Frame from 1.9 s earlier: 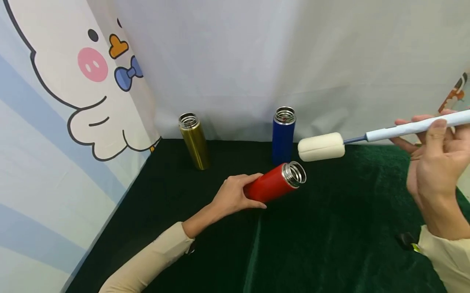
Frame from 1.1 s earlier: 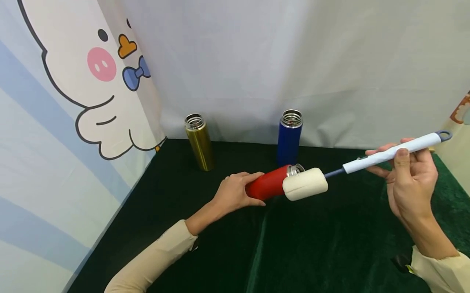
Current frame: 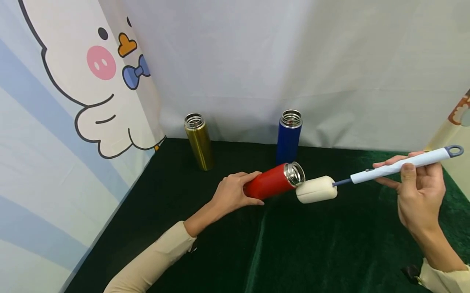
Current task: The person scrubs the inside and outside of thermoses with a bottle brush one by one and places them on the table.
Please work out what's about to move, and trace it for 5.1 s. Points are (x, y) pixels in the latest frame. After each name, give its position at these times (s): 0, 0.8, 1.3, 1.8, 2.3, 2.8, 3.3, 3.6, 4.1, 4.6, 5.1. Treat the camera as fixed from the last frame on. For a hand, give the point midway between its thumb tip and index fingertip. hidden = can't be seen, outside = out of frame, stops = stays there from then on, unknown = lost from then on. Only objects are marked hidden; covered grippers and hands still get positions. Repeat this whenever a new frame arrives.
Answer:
sponge bottle brush with pale blue handle: (370, 174) (367, 156) (371, 173) (369, 176) (371, 160) (373, 176) (347, 165) (333, 187) (331, 167) (327, 182) (324, 154)
left hand: (259, 186) (261, 191) (258, 186) (258, 185) (262, 190) (259, 184) (268, 189) (264, 182) (267, 186) (261, 181) (265, 187)
right hand: (392, 156) (393, 144) (391, 156) (389, 159) (397, 151) (395, 160) (375, 162) (353, 176) (352, 164) (345, 171) (342, 158)

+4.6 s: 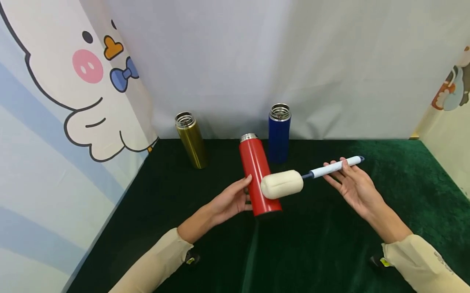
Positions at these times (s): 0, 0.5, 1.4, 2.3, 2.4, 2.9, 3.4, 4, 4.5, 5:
red thermos: (258, 173) (267, 183) (265, 176) (255, 163) (256, 164) (258, 164) (268, 178) (271, 186) (262, 169) (258, 167)
sponge bottle brush with pale blue handle: (317, 173) (313, 146) (309, 150) (313, 171) (311, 168) (313, 167) (310, 149) (310, 145) (314, 173) (316, 173)
left hand: (253, 175) (257, 181) (257, 170) (250, 161) (252, 161) (254, 163) (259, 170) (264, 177) (257, 164) (252, 161)
right hand: (333, 161) (331, 149) (325, 149) (322, 157) (322, 155) (325, 155) (324, 148) (325, 146) (323, 158) (324, 159)

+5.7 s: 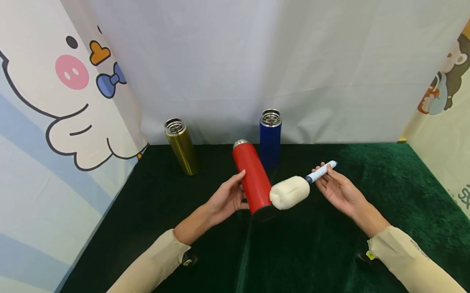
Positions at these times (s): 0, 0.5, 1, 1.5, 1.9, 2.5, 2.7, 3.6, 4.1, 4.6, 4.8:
red thermos: (254, 177) (265, 193) (267, 193) (254, 180) (262, 190) (265, 192) (253, 180) (248, 177) (250, 185) (257, 186) (257, 188)
sponge bottle brush with pale blue handle: (311, 177) (305, 158) (304, 157) (312, 178) (304, 163) (303, 151) (306, 169) (302, 180) (294, 167) (297, 164) (299, 161)
left hand: (248, 172) (255, 181) (259, 182) (248, 174) (253, 179) (253, 182) (247, 174) (241, 171) (242, 175) (247, 174) (247, 178)
right hand: (317, 164) (319, 156) (320, 156) (319, 164) (318, 156) (318, 152) (318, 159) (309, 163) (309, 160) stops

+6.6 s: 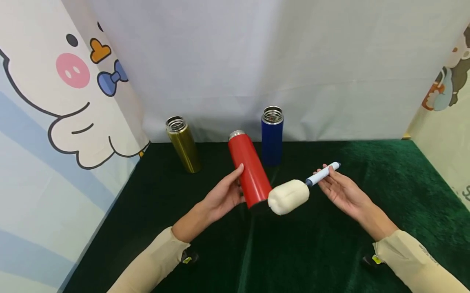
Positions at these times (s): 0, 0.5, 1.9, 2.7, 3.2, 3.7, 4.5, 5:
red thermos: (250, 169) (260, 188) (266, 185) (263, 187) (254, 179) (262, 187) (256, 177) (262, 186)
sponge bottle brush with pale blue handle: (311, 181) (303, 153) (307, 152) (304, 157) (313, 181) (304, 157) (305, 173) (302, 154)
left hand: (245, 166) (254, 179) (255, 175) (256, 176) (248, 168) (254, 175) (251, 169) (254, 175)
right hand: (319, 165) (318, 155) (321, 151) (318, 155) (315, 165) (317, 158) (314, 164) (313, 155)

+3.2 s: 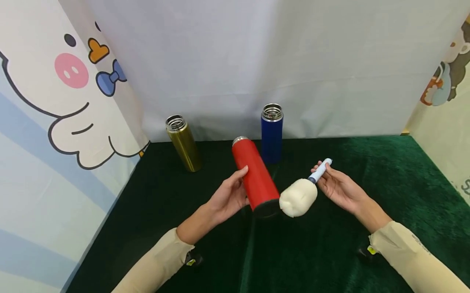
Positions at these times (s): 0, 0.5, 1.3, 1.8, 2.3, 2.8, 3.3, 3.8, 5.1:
red thermos: (255, 177) (262, 185) (257, 175) (263, 183) (256, 174) (259, 177) (267, 184) (257, 174) (259, 176)
sponge bottle brush with pale blue handle: (313, 178) (304, 154) (305, 170) (302, 151) (306, 177) (304, 161) (304, 150) (303, 170) (308, 164)
left hand: (248, 166) (255, 173) (251, 167) (255, 172) (252, 169) (249, 168) (255, 173) (250, 167) (251, 171)
right hand: (315, 162) (317, 155) (314, 161) (313, 152) (311, 159) (316, 155) (315, 152) (309, 156) (317, 154)

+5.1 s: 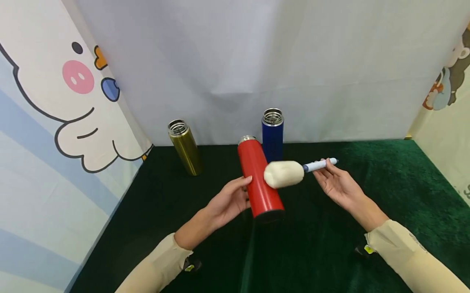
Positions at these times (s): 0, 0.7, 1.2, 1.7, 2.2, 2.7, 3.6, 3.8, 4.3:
red thermos: (259, 179) (261, 186) (258, 183) (255, 175) (263, 186) (261, 187) (244, 170) (243, 171) (240, 173)
sponge bottle brush with pale blue handle: (308, 168) (306, 156) (305, 164) (312, 176) (303, 158) (303, 157) (308, 176) (323, 174) (313, 182)
left hand: (251, 174) (255, 177) (251, 175) (250, 173) (254, 179) (255, 178) (238, 163) (235, 163) (233, 166)
right hand: (317, 158) (318, 155) (313, 155) (314, 163) (314, 157) (314, 155) (328, 158) (336, 157) (328, 165)

